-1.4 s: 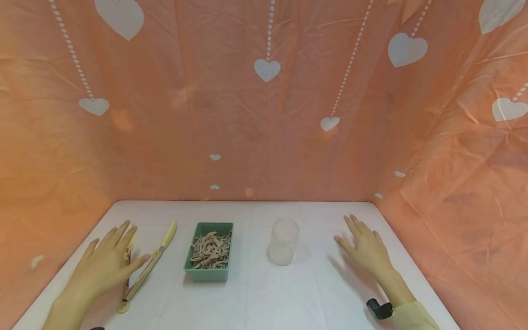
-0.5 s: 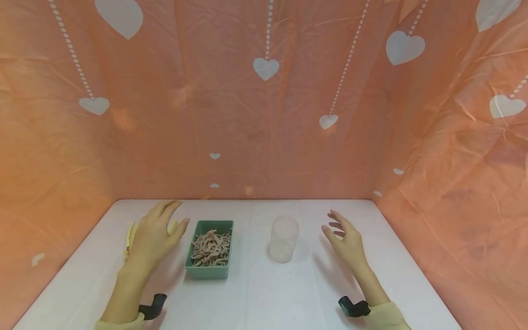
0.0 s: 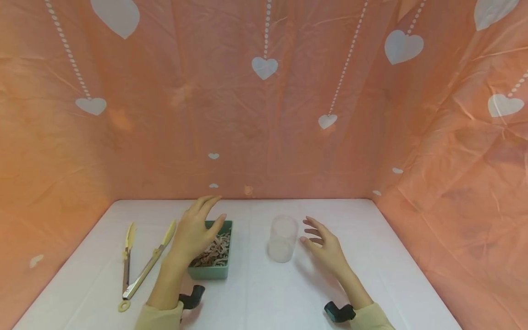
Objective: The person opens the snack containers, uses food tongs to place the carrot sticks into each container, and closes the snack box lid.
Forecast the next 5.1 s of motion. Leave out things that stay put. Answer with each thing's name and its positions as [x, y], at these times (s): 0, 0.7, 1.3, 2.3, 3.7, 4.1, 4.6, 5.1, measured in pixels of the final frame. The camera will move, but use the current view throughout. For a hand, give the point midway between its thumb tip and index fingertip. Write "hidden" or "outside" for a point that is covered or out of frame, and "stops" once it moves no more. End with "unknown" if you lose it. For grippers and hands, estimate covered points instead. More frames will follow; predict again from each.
left hand: [220, 207] [268, 209] [282, 224] [280, 227] stops
right hand: [300, 228] [285, 239] stops

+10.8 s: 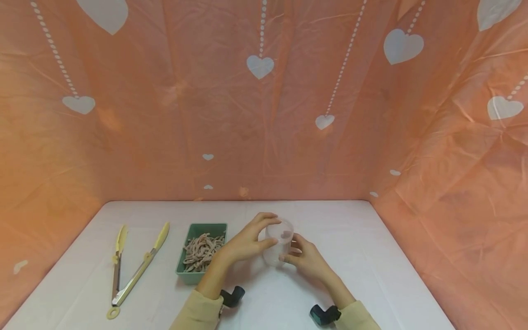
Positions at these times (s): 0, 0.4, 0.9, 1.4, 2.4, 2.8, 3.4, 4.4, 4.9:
clear round plastic lid: [280, 229] [280, 226] [274, 228] [260, 253] [257, 296] stops
left hand: [276, 231] [276, 228] [269, 230] [257, 253] [252, 299] [252, 301] [231, 268] [128, 253] [118, 267]

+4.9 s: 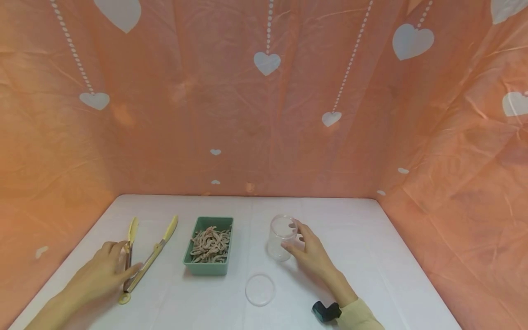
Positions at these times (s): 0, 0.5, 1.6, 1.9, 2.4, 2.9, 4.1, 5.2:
yellow-tipped metal food tongs: [142, 258] [142, 258] [132, 250] [127, 248] [121, 243] [113, 232] [156, 241] [169, 238]
left hand: [130, 256] [134, 262] [119, 251] [119, 247] [118, 243] [115, 235] [156, 244] [169, 240]

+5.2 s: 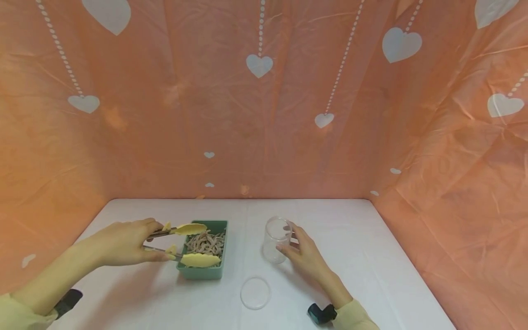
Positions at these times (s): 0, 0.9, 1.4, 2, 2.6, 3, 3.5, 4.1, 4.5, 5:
yellow-tipped metal food tongs: [162, 243] [164, 243] [161, 242] [159, 239] [157, 236] [155, 231] [158, 226] [166, 217] [182, 209] [205, 204]
bunch of brownish carrot sticks: hidden [201, 245] [201, 242] [205, 239] [203, 235] [205, 229] [209, 225] [219, 219] [232, 211] [254, 208]
left hand: [162, 245] [164, 249] [159, 249] [155, 245] [153, 241] [151, 236] [155, 231] [163, 221] [179, 213] [203, 209]

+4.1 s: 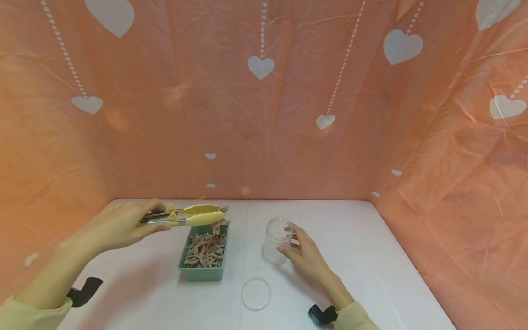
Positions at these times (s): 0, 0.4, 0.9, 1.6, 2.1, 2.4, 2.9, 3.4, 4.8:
yellow-tipped metal food tongs: [167, 217] [183, 210] [206, 205] [233, 209] [236, 219] [236, 222] [237, 222] [234, 219] [242, 217]
bunch of brownish carrot sticks: [219, 219] [233, 212] [255, 209] [279, 214] [281, 224] stops
left hand: [165, 221] [180, 213] [204, 209] [230, 213] [233, 222] [234, 225] [234, 224] [231, 221] [239, 220]

